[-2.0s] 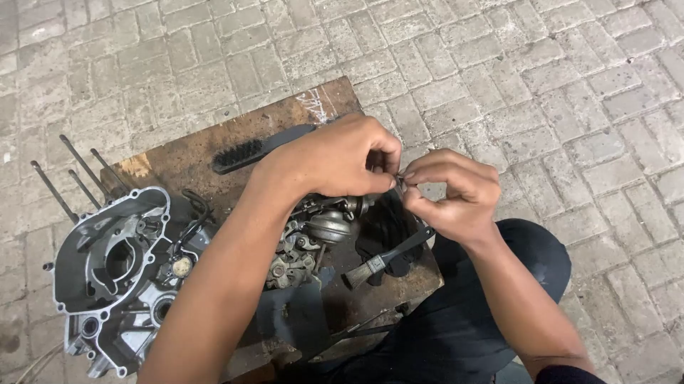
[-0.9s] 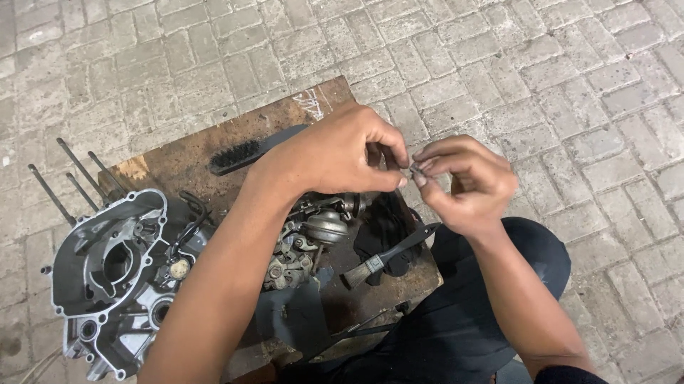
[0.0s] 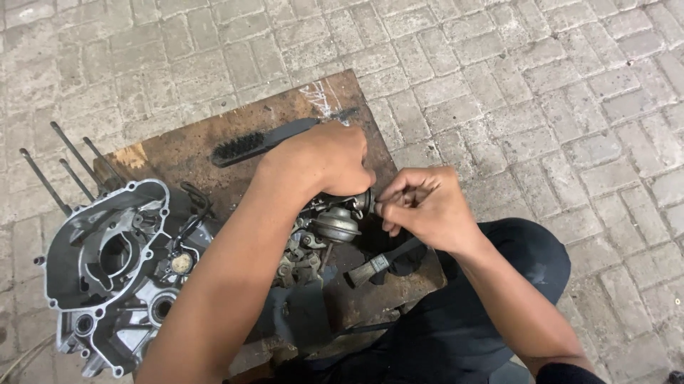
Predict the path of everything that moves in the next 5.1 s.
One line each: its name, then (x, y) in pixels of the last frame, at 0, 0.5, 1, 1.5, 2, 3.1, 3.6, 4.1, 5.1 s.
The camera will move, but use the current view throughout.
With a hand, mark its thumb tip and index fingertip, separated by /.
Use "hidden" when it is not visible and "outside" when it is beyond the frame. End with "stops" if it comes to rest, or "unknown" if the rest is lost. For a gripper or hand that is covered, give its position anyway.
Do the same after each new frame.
left hand: (365, 170)/(343, 182) (361, 174)/(346, 162) (366, 182)/(348, 150) (367, 184)/(347, 152) (366, 183)/(347, 151) (364, 180)/(346, 149) (365, 183)/(347, 155) (367, 188)/(348, 153) (357, 180)/(347, 156)
right hand: (384, 211)/(383, 201) (384, 207)/(386, 204) (385, 203)/(388, 202) (379, 213)/(381, 202) (382, 211)/(379, 205) (373, 215)/(378, 214) (380, 209)/(380, 209) (383, 206)/(383, 207) (375, 215)/(375, 218)

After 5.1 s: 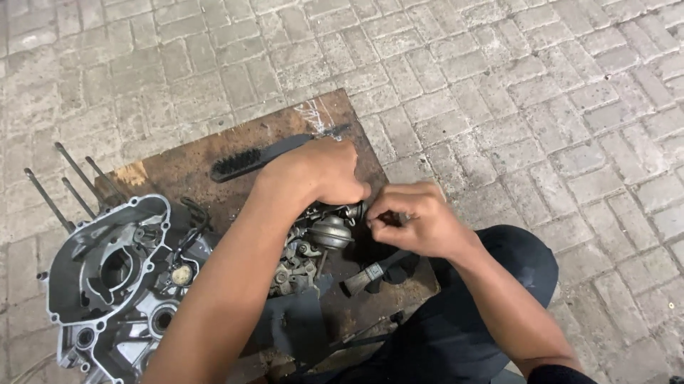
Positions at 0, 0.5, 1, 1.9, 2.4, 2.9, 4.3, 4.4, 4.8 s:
small metal nut: hidden (370, 209) (372, 208) (370, 211) (366, 210) hidden hidden hidden (388, 175)
right hand: (369, 218)/(369, 221) (374, 214)/(376, 216) (378, 204)/(378, 205) (373, 210)/(374, 208) (373, 212)/(371, 209) (372, 214)/(374, 210) (369, 214)/(374, 218) (373, 206)/(376, 211) (395, 176)/(394, 175)

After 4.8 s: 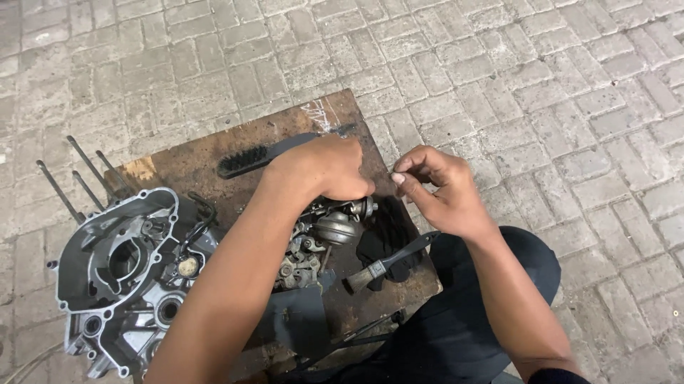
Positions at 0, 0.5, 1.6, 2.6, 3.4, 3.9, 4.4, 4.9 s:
small metal nut: (393, 175) (394, 178) (401, 190) (372, 213) (377, 204) (373, 203) hidden hidden
left hand: (356, 186)/(345, 175) (379, 166)/(379, 176) (394, 181)/(395, 194) (357, 165)/(350, 167) (357, 208)/(348, 190) (354, 209)/(346, 186) stops
right hand: (400, 176)/(400, 175) (395, 186)/(407, 181) (406, 192)/(415, 188) (378, 216)/(382, 214) (385, 202)/(378, 198) (379, 200)/(377, 198) (376, 200)/(375, 197) (366, 200)/(371, 199)

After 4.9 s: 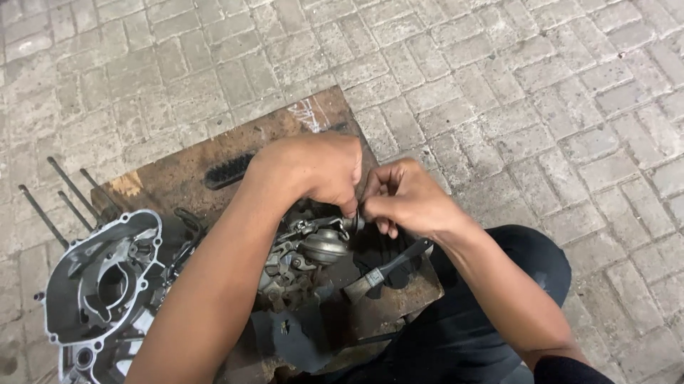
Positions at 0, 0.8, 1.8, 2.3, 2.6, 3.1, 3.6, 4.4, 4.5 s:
right hand: (363, 208)/(368, 208) (365, 211)/(369, 209) (372, 217)/(372, 209) (373, 212)/(377, 202) (370, 224)/(373, 217) (372, 230)/(376, 228) (376, 227)/(377, 220) (379, 214)/(373, 210) (377, 221)/(370, 216)

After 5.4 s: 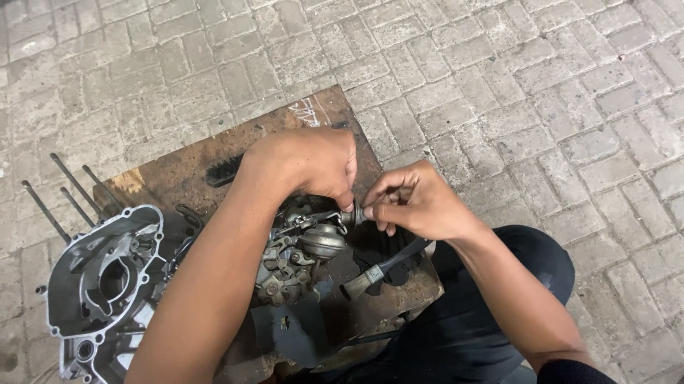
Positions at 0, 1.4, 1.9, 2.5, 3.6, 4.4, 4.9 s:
small metal nut: (367, 212) (380, 176) (377, 184) (375, 202) (363, 208) stops
right hand: (371, 214)/(366, 210) (388, 180)/(382, 170) (387, 187)/(383, 187) (380, 200)/(379, 202) (365, 210)/(363, 204) (366, 208)/(364, 203) (371, 210)/(368, 205)

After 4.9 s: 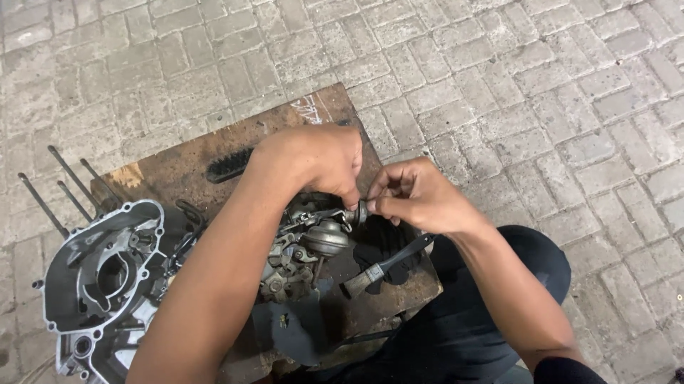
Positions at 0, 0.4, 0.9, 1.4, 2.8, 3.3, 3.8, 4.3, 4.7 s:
small metal nut: (368, 206) (368, 205) (368, 206) (366, 213) (367, 208) (366, 202) (377, 169) (370, 207) (368, 205)
right hand: (374, 209)/(371, 204) (375, 210)/(372, 203) (373, 208)/(369, 204) (370, 215)/(366, 210) (373, 209)/(369, 204) (374, 205)/(371, 198) (381, 180)/(373, 164) (381, 207)/(374, 201) (378, 206)/(370, 200)

